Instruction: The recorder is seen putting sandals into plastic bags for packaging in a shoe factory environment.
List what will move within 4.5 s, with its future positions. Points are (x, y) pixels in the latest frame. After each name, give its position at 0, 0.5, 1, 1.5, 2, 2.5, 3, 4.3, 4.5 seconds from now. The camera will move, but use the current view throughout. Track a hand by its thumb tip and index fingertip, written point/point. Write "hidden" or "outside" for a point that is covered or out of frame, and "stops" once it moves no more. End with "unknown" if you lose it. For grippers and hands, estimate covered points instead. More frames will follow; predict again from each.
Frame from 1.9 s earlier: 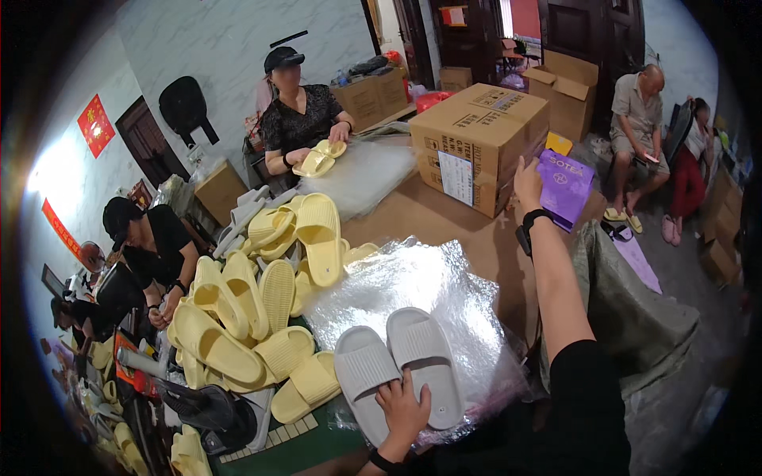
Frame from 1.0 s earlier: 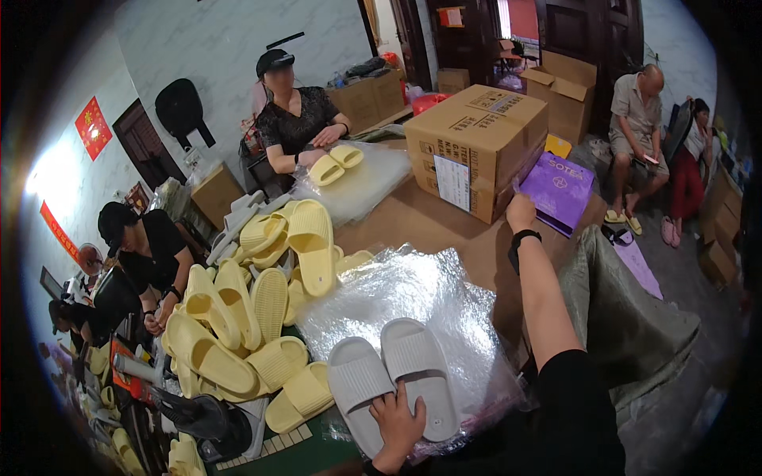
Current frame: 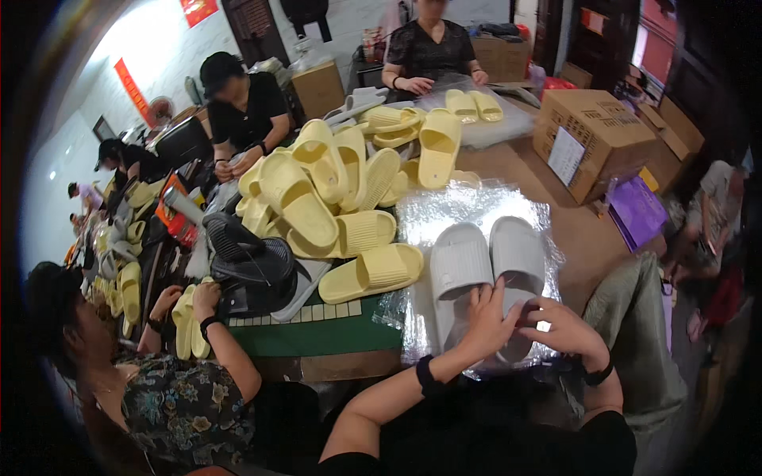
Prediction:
pair of grey sandals: (488, 276) (510, 283) (522, 281) (540, 357) (490, 431) (496, 409) (504, 401) (531, 343) (540, 342)
yellow sandal: (370, 273) (373, 271) (347, 276) stops
left hand: (515, 305)/(496, 277) (401, 283)/(387, 249) (373, 287)/(368, 257) (461, 344)/(467, 324) (443, 324)/(449, 307) (456, 329)/(454, 325) (460, 357)/(465, 328) (455, 360)/(458, 325) (466, 364)/(472, 335)
right hand: (526, 326)/(526, 317) (499, 290)/(505, 271) (524, 290)/(526, 273) (546, 369)/(543, 342) (519, 438)/(505, 402) (520, 440)/(512, 413) (524, 433)/(516, 410) (490, 351)/(499, 338) (504, 343)/(513, 330)

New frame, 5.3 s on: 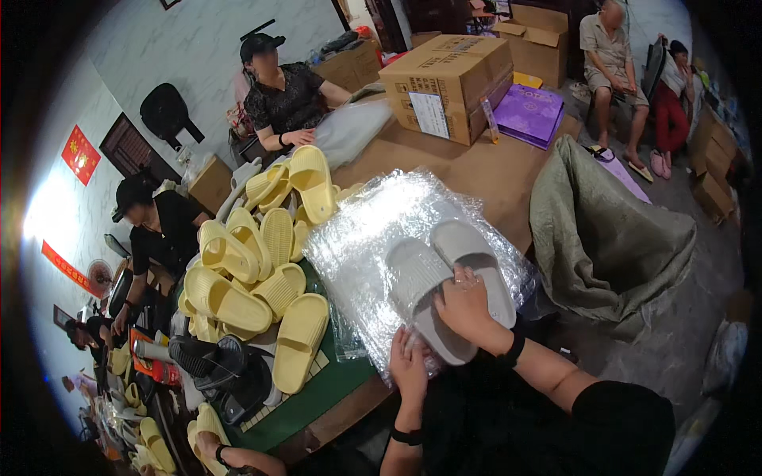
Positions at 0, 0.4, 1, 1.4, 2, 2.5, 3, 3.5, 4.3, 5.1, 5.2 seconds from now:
pair of grey sandals: (450, 286) (387, 303) (408, 289) (413, 274) (406, 282) (415, 255) (415, 255) (422, 253) (445, 195) (499, 199) (499, 199)
stack of clear plastic bags: (399, 256) (399, 256) (399, 256) (399, 256) (399, 256) (399, 256) (399, 256) (399, 256) (399, 256) (396, 278) (397, 274)
clear plastic bag: (417, 274) (411, 282) (416, 280) (413, 276) (407, 281) (419, 272) (415, 267) (421, 266) (451, 210) (498, 207) (498, 207)
left hand: (417, 343)/(401, 329) (414, 417)/(416, 409) (362, 458)/(360, 459) (290, 449)/(287, 449) (270, 409)/(267, 409) (404, 432)/(398, 421) (403, 334)/(395, 326) (417, 333)/(414, 339) (460, 326)/(453, 302) (389, 319)/(350, 305) (383, 307)/(342, 299)
right hand: (437, 300)/(449, 289) (456, 321)/(446, 298) (461, 352)/(447, 315) (462, 333)/(453, 306) (497, 319)/(479, 291) (457, 341)/(462, 334) (442, 333)/(433, 313) (439, 305)/(428, 279) (459, 213)/(461, 199) (493, 305)/(489, 298) (455, 286)/(442, 268)

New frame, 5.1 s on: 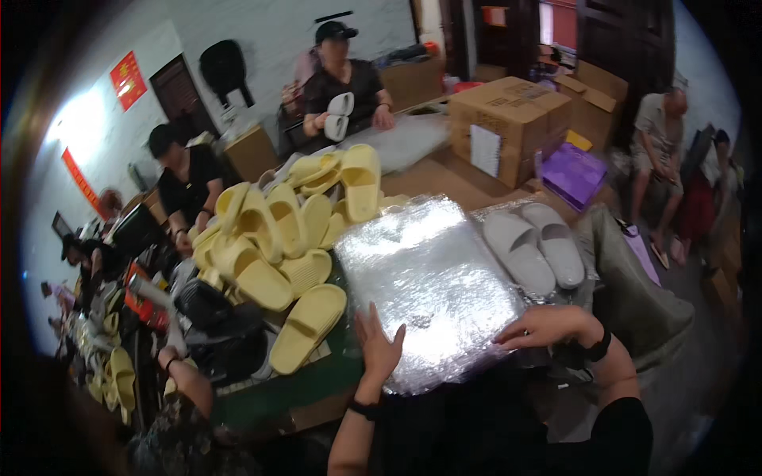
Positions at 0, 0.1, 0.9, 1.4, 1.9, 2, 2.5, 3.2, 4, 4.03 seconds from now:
pair of grey sandals: (533, 248) (533, 248) (533, 248) (533, 248) (511, 248) (508, 240) (516, 237) stops
stack of clear plastic bags: (429, 292) (429, 288) (395, 296) (406, 299) (409, 299) (410, 296) (402, 297) stops
clear plastic bag: (533, 253) (533, 253) (533, 253) (533, 253) (514, 255) (513, 250) (520, 251) stops
left hand: (404, 327)/(371, 304) (401, 315)/(364, 296) (366, 322)/(357, 306) (360, 326)/(327, 311) (431, 374)/(425, 351) (431, 374)/(424, 351) (393, 439)/(397, 391) unknown
right hand: (508, 341)/(504, 334) (478, 314)/(471, 294) (436, 280)/(443, 243) (485, 270)/(495, 236) (502, 273)/(512, 243) (506, 265)/(512, 237) (443, 369)/(432, 341) (446, 372)/(436, 332) (434, 380)/(418, 338) (434, 381)/(418, 338)

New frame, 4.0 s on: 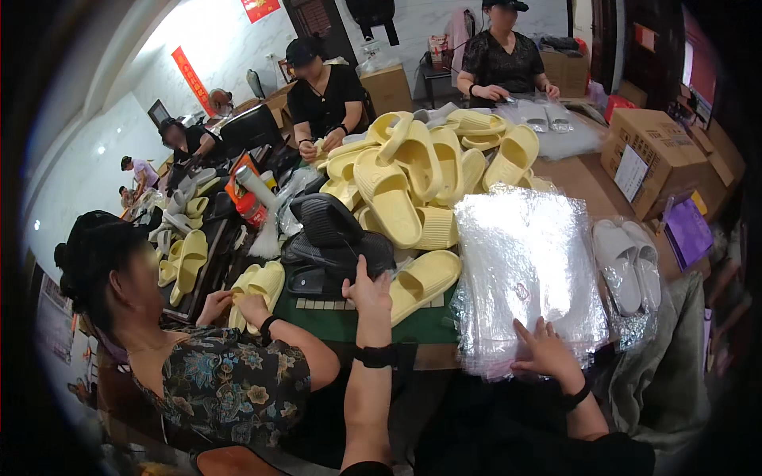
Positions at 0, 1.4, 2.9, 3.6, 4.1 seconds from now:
pair of black sandals: (337, 234) (617, 265) (512, 291) (521, 287) (576, 369)
left hand: (362, 257)/(348, 273) (567, 246)/(603, 269) (517, 372)/(532, 361) (517, 376)/(527, 359) (497, 358)/(506, 339)
right hand: (513, 368)/(518, 322) (512, 361)/(516, 331) (539, 282)/(523, 249) (531, 296)/(522, 291) (580, 377)/(585, 366)

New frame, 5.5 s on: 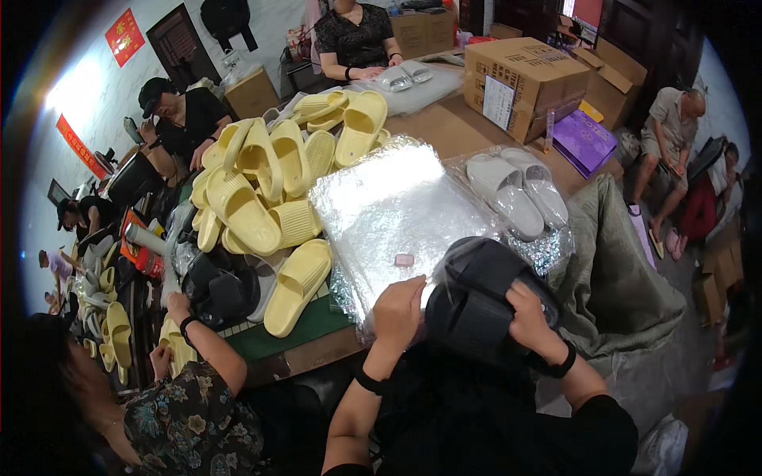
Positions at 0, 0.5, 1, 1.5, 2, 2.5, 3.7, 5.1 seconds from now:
pair of black sandals: (486, 300) (488, 292) (457, 260) (393, 229) (410, 240) (501, 150) stops
pair of black sandals: (220, 288) (220, 288) (220, 288) (220, 288) (220, 288) (220, 288) (214, 278) (438, 259)
clear plastic bag: (411, 244) (418, 250) (427, 255) (404, 240) (418, 238) (514, 151) (501, 154) (501, 154)
left hand: (421, 284)/(420, 277) (424, 288)/(423, 282) (477, 326)/(483, 317) (458, 308)/(462, 298) (473, 313)/(474, 293) (430, 310)/(426, 297) (197, 286)/(200, 287) (447, 337)/(440, 310)
right hand: (512, 310)/(510, 298) (508, 305)/(509, 291) (482, 278)/(484, 259) (404, 235)/(406, 198) (460, 214)/(454, 202) (521, 139)/(523, 127) (424, 322)/(419, 301) (481, 249)/(491, 253)

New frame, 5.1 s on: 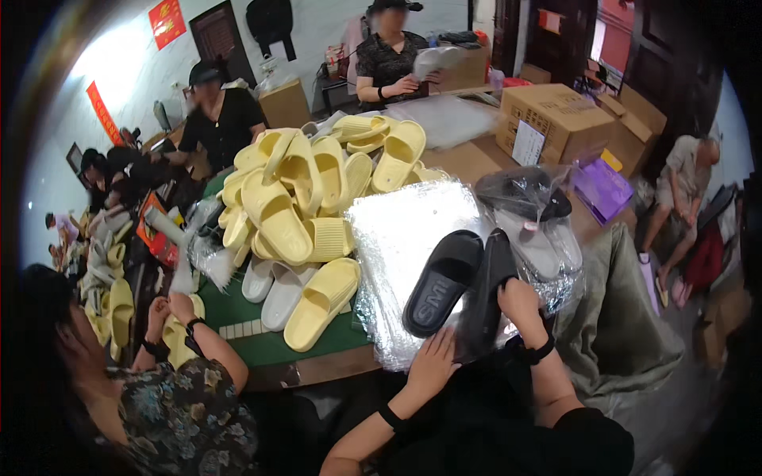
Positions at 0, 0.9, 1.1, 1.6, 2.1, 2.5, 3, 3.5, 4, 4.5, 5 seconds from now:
pair of black sandals: (462, 289) (466, 287) (463, 280) (503, 366) (499, 327) (468, 291) (469, 281) (429, 235) (443, 261) (476, 138) (487, 171)
clear plastic bag: hidden hidden hidden (439, 275) (442, 276) (446, 271) (450, 275) (431, 254) (447, 271) (475, 155) (492, 179)
left hand: (458, 365)/(455, 339) (461, 367)/(450, 344) (459, 361)/(449, 343) (433, 313)/(434, 311) (465, 321)/(467, 315) (452, 315)/(452, 305) (460, 325)/(469, 310) (445, 328)/(428, 304) (460, 339)/(463, 312) (454, 354)/(451, 334) (342, 255)/(299, 241)
right hand: (500, 285)/(509, 289) (455, 300)/(464, 277) (465, 283)/(476, 264) (536, 379)/(525, 366) (505, 346)/(507, 330) (480, 310)/(484, 302) (476, 300)/(483, 280) (434, 258)/(437, 228) (482, 284)/(463, 251) (510, 151)/(502, 144) (455, 320)/(448, 308)

